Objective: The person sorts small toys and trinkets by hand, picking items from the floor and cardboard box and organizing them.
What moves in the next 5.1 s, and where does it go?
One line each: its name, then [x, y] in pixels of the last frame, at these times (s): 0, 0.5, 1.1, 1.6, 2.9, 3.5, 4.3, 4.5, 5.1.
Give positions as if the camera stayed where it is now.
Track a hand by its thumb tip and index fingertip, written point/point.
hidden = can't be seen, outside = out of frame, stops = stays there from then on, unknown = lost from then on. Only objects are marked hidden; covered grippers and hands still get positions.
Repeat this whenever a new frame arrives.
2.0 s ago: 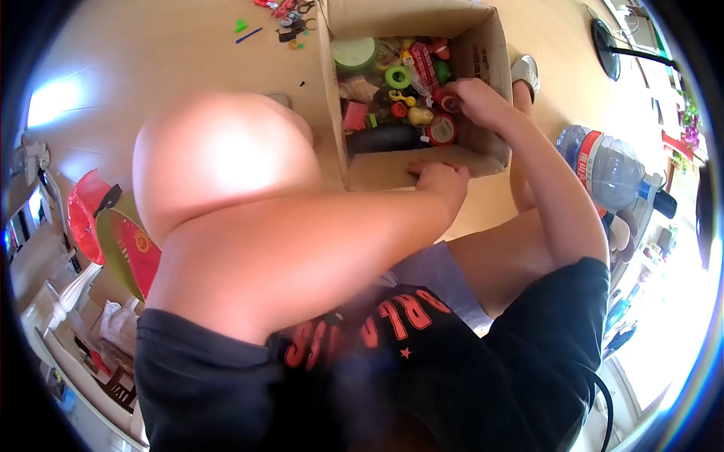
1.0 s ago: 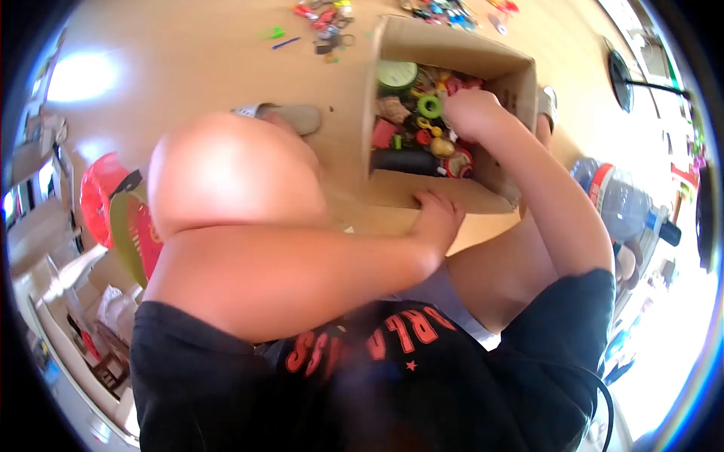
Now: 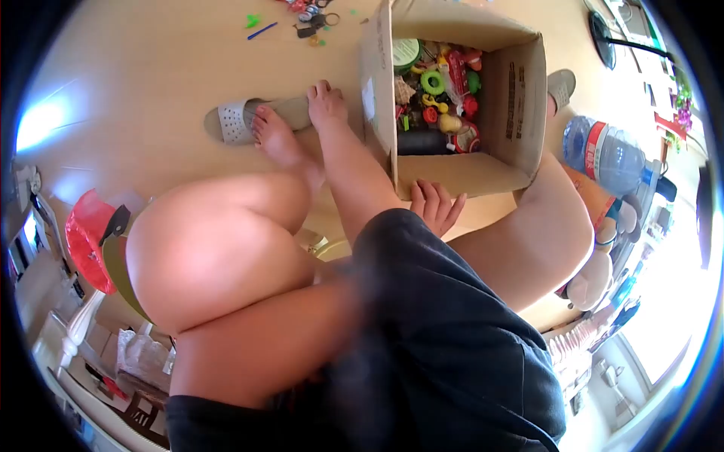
cardboard box: [455, 99] [457, 112] [463, 110] [466, 109] [467, 95] [486, 100] [478, 81] [475, 82] [467, 89]
left hand: [273, 230]/[232, 164] [251, 232]/[213, 177] [418, 224]/[457, 199] [445, 223]/[480, 186] [441, 107]/[416, 71] outside [333, 29]/[336, 27] [337, 19]/[340, 17] outside
right hand: [314, 100]/[315, 92] [296, 98]/[304, 92] [521, 158]/[524, 143] [548, 141]/[545, 126] [547, 46]/[546, 44] [540, 39]/[540, 23] [534, 36]/[531, 1] stops

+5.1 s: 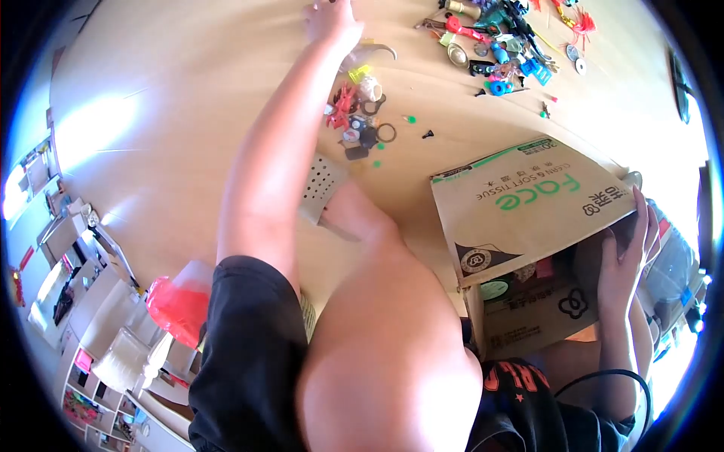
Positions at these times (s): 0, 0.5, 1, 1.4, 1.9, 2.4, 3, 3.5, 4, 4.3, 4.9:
black square toy pan: [363, 7] [420, 9] [526, 192] [547, 302] [500, 273] hidden hidden hidden hidden hidden hidden
small amber disc: [363, 166] [363, 166] [363, 166] [363, 166] [363, 166] [363, 166] [370, 176] [485, 333] [525, 265] [504, 266] [535, 218]
left hand: [352, 16]/outside [458, 19]/[431, 0] [572, 345]/[608, 280] [543, 323]/[564, 292] [440, 238]/[477, 187] [348, 172]/[343, 163] [379, 189]/[368, 168] [474, 343]/[504, 347] [447, 267]/[454, 245] [382, 204]/[374, 180] [379, 178]/[367, 161]
right hand: [620, 239]/[638, 191] [628, 236]/[664, 205] [562, 316]/[572, 300] [537, 304]/[546, 297] [507, 275]/[511, 261] [494, 261]/[499, 251] [493, 267]/[489, 257] [513, 346]/[497, 313] [530, 279]/[526, 263] [512, 276]/[510, 265] [554, 229]/[544, 213]

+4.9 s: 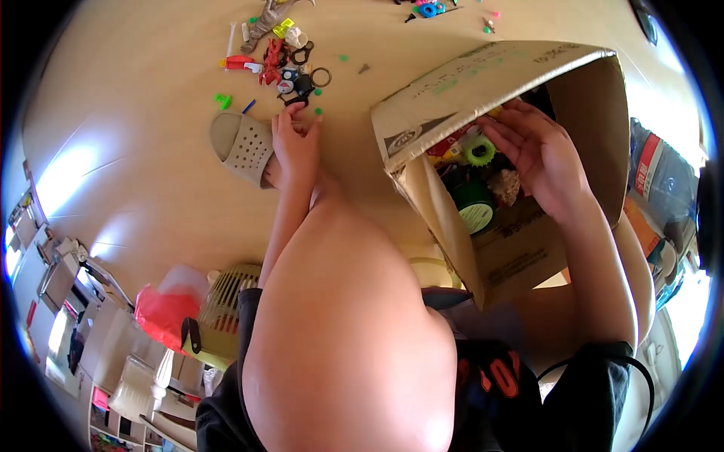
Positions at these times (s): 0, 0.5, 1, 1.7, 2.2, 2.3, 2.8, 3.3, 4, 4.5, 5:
tiny green bead: [318, 111] [321, 115] [400, 130] [531, 141] hidden hidden hidden hidden hidden hidden hidden
blue and white cat figurine: [287, 82] [287, 82] [287, 82] [287, 82] hidden hidden hidden [286, 84] [369, 174] [441, 210] [501, 118]
left hand: [319, 121]/[303, 106] [322, 116]/[311, 114] [405, 134]/[394, 118] [254, 95]/[245, 72] [283, 81]/[284, 75] [273, 84]/[276, 77] [282, 102]/[276, 92] [291, 90]/[276, 81] [361, 201]/[350, 161] [427, 229]/[453, 219] [421, 220]/[435, 214]
right hand: [518, 112]/[502, 102] [488, 132]/[467, 128] [505, 170]/[454, 162] [568, 157]/[533, 135] [588, 150]/[550, 112] [585, 148]/[540, 113] [501, 213]/[453, 179] [493, 213]/[452, 180] [528, 264]/[505, 220] [470, 240]/[472, 200] [522, 129]/[521, 108]

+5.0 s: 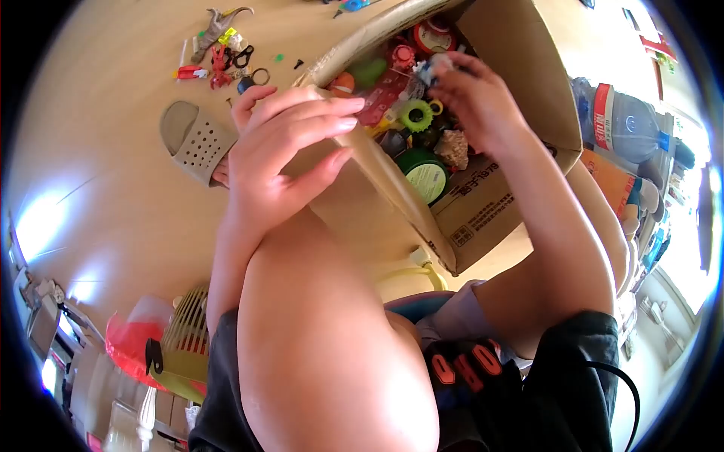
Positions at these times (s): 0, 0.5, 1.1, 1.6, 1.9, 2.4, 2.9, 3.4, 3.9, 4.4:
blue and white cat figurine: [427, 72] [427, 37] hidden hidden hidden hidden hidden hidden hidden hidden
black rectangular piece: [241, 104] [241, 104] [241, 104] [239, 105] [238, 106] [248, 106] [267, 112] [296, 202] [412, 71] hidden
dark round cap: [246, 85] [246, 85] [246, 85] [246, 85] [246, 85] [246, 85] [246, 85] [245, 88] [252, 86] [233, 66]
left hand: [340, 147]/[345, 121] [334, 151]/[335, 135] [303, 147]/[317, 144] [233, 106]/[237, 98] [229, 119]/[221, 102] [249, 111]/[232, 99] [233, 95]/[230, 88] [252, 92]/[235, 85] [258, 90]/[241, 83] [244, 73]/[222, 66]
right hand: [442, 66]/[442, 55] [427, 35]/[439, 23] [415, 40]/[424, 32] [449, 44]/[445, 39] [275, 196]/[237, 168] [270, 130]/[262, 131] [270, 98]/[258, 105] [273, 205]/[257, 160] [420, 61]/[419, 61] [368, 90]/[381, 90]

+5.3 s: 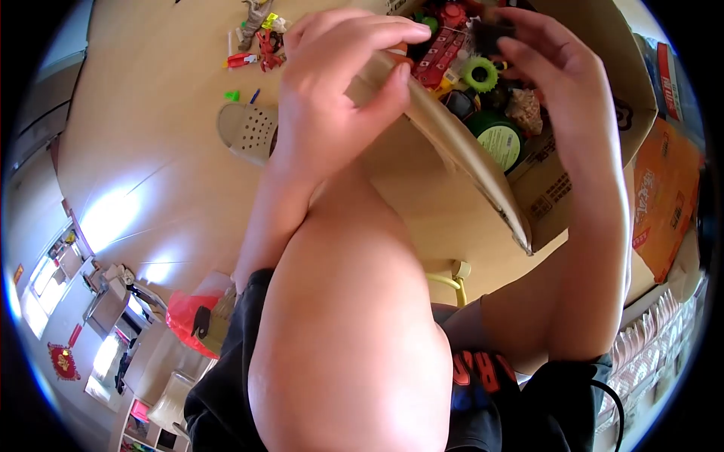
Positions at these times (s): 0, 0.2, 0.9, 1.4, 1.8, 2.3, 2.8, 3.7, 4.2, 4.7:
dark round cap: [489, 34] [553, 45] hidden hidden hidden hidden hidden hidden hidden hidden
blue stick: [255, 96] [255, 96] [255, 96] [255, 96] [255, 96] [257, 98] [259, 99] [483, 17] [495, 68] [498, 86]
bright green plastic piece: [232, 95] [232, 95] [232, 95] [232, 95] [232, 95] [232, 95] [232, 95] [232, 95] [242, 92] outside
left hand: [406, 67]/[426, 37] [405, 78]/[423, 73] [401, 75]/[418, 69] [388, 76]/[410, 72] [383, 87]/[380, 67] [228, 111]/[219, 99] [251, 105]/[242, 101] [235, 89]/[215, 85] [246, 91]/[236, 89] [327, 18]/outside
right hand: [505, 43]/[504, 13] [554, 53]/[559, 29] [555, 55]/[549, 39] [529, 12]/outside outside [199, 148]/[178, 142] [243, 145]/[250, 140] [496, 29]/[482, 19] [530, 54]/[522, 52] [499, 31]/[495, 26]

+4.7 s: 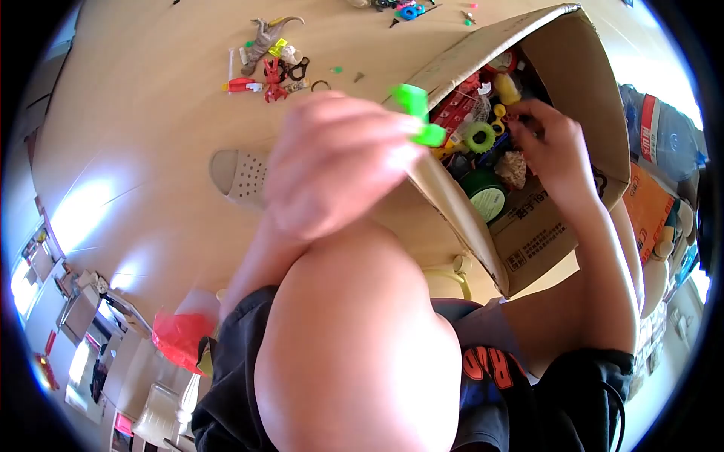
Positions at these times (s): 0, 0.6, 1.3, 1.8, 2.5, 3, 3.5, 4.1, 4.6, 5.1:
bright green plastic piece: [417, 115] [529, 132] [520, 136] stops
small metal screw: [289, 118] [289, 118] [289, 118] [289, 118] hidden hidden [548, 101] hidden hidden hidden
left hand: [404, 140]/[403, 130] [431, 122]/[455, 112] [277, 83]/[279, 65] [295, 129]/[282, 117] [309, 121]/[303, 105] [471, 159]/[463, 144] [310, 119]/[298, 110] [331, 117]/[322, 114] [309, 114]/[300, 109] [535, 311]/[557, 328]
right hand: [516, 127]/[512, 117] [532, 121]/[541, 114] [523, 138]/[526, 132] [572, 131]/[564, 103] [574, 118]/[547, 112] [529, 131]/[507, 150] [552, 95]/[522, 86] [552, 171]/[535, 159] [536, 225]/[525, 214] [527, 290]/[509, 279]

